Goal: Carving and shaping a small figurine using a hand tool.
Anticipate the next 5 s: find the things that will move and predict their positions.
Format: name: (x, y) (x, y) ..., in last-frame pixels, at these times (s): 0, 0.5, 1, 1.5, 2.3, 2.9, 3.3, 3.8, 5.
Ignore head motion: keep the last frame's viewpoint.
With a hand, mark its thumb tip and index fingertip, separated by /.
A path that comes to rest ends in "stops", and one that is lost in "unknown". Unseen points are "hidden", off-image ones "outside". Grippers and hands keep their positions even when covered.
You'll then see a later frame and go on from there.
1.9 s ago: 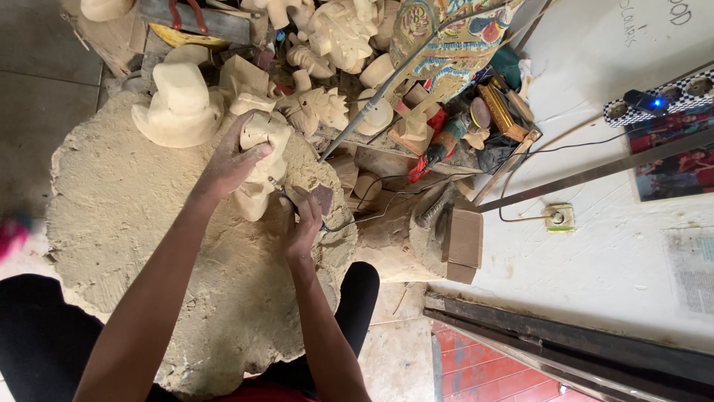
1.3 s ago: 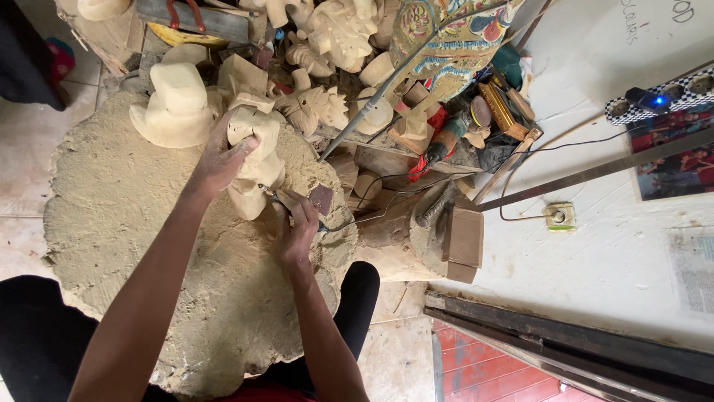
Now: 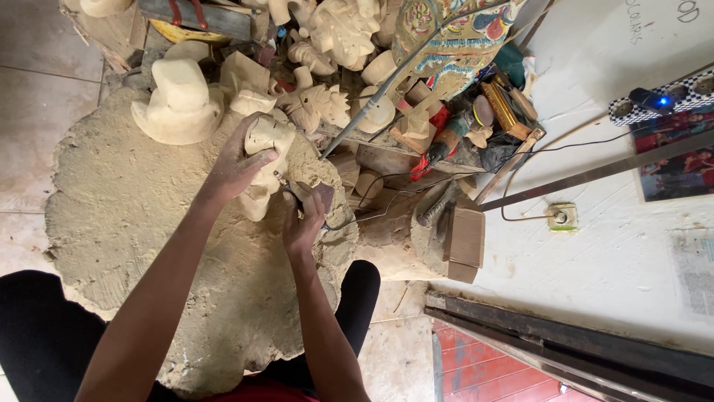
corded rotary carving tool: (297, 202) (300, 196) (299, 198) (298, 202) (308, 202) (300, 205) (297, 203) (287, 218) (287, 215)
left hand: (269, 157)/(258, 117) (271, 155)/(260, 116) (270, 155)/(258, 115) (267, 155)/(255, 116) (252, 149)/(247, 118) (281, 159)/(259, 117) (273, 129)/(258, 104) (286, 135)/(264, 110) (278, 137)/(241, 104)
right hand: (287, 192)/(289, 185) (290, 187)/(293, 181) (289, 189)/(292, 184) (288, 192)/(291, 186) (302, 193)/(304, 185) (291, 197)/(294, 188) (289, 195)/(291, 185) (269, 210)/(272, 203) (271, 206)/(274, 202)

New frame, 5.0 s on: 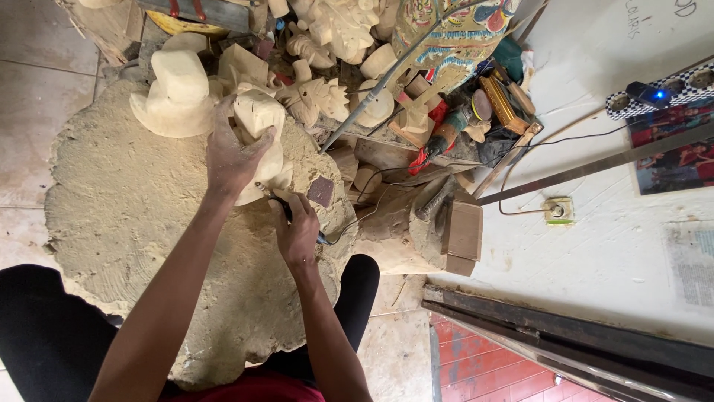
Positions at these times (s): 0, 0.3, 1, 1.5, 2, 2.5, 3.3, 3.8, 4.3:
left hand: (276, 130)/(239, 97) (269, 128)/(232, 100) (260, 121)/(210, 98) (255, 120)/(210, 100) (260, 113)/(209, 96) stops
right hand: (270, 200)/(273, 195) (272, 201)/(274, 196) (286, 191)/(284, 183) (276, 194)/(279, 186) (275, 196)/(278, 190) (277, 193)/(280, 187) stops

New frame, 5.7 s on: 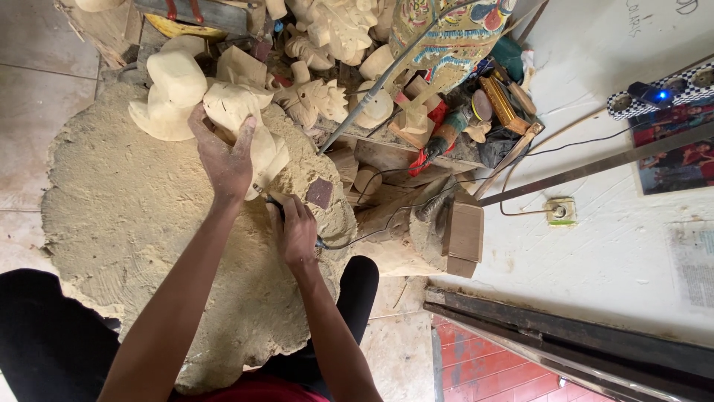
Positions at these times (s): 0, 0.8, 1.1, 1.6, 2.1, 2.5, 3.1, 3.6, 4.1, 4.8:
pale carved wooden figurine: (248, 137) (257, 140) (257, 139) (254, 137) (258, 149) (269, 151) stops
corded rotary carving tool: (280, 210) (299, 193) (297, 194) (288, 201) (311, 202) (306, 207) (310, 200) (310, 197) (310, 202) (306, 204)
left hand: (251, 113)/(204, 98) (270, 128)/(227, 104) (271, 125)/(226, 102) (265, 121)/(222, 98) (284, 133)/(260, 98) (288, 141)/(276, 103) stops
right hand: (267, 204)/(270, 196) (291, 185)/(293, 178) (287, 188)/(290, 181) (276, 193)/(280, 187) (295, 195)/(300, 188) (282, 203)/(285, 194) (278, 194)/(277, 189) (280, 194)/(279, 188) (287, 199)/(285, 192) (277, 199)/(278, 192)

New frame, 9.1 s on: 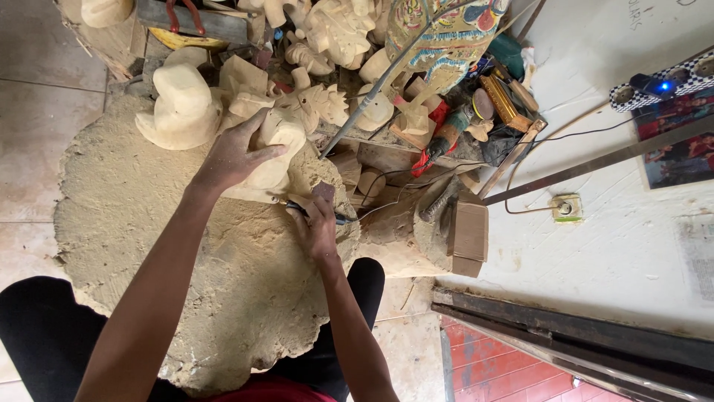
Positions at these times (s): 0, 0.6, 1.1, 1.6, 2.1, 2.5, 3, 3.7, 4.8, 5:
pale carved wooden figurine: (267, 157) (274, 174) (281, 176) (277, 184) (282, 195) (281, 193) (275, 187) (283, 179) stops
corded rotary carving tool: (307, 211) (335, 215) (314, 205) (322, 208) (312, 215) (310, 210) (307, 203) (305, 206) (313, 188) (314, 189)
left hand: (285, 152)/(271, 112) (289, 173)/(267, 133) (294, 189)/(268, 155) (282, 197)/(270, 161) (286, 211)/(278, 161) (297, 207)/(286, 152) (294, 202)/(285, 147) (287, 191)/(282, 139) (294, 185)/(277, 130) (295, 184)/(280, 129)
right hand: (288, 208)/(289, 195) (329, 212)/(330, 201) (307, 207)/(315, 193) (317, 212)/(322, 198) (305, 215)/(312, 200) (305, 215)/(313, 198) (301, 205)/(312, 191) (295, 209)/(310, 195) (302, 187)/(310, 178) (301, 186)/(307, 170)

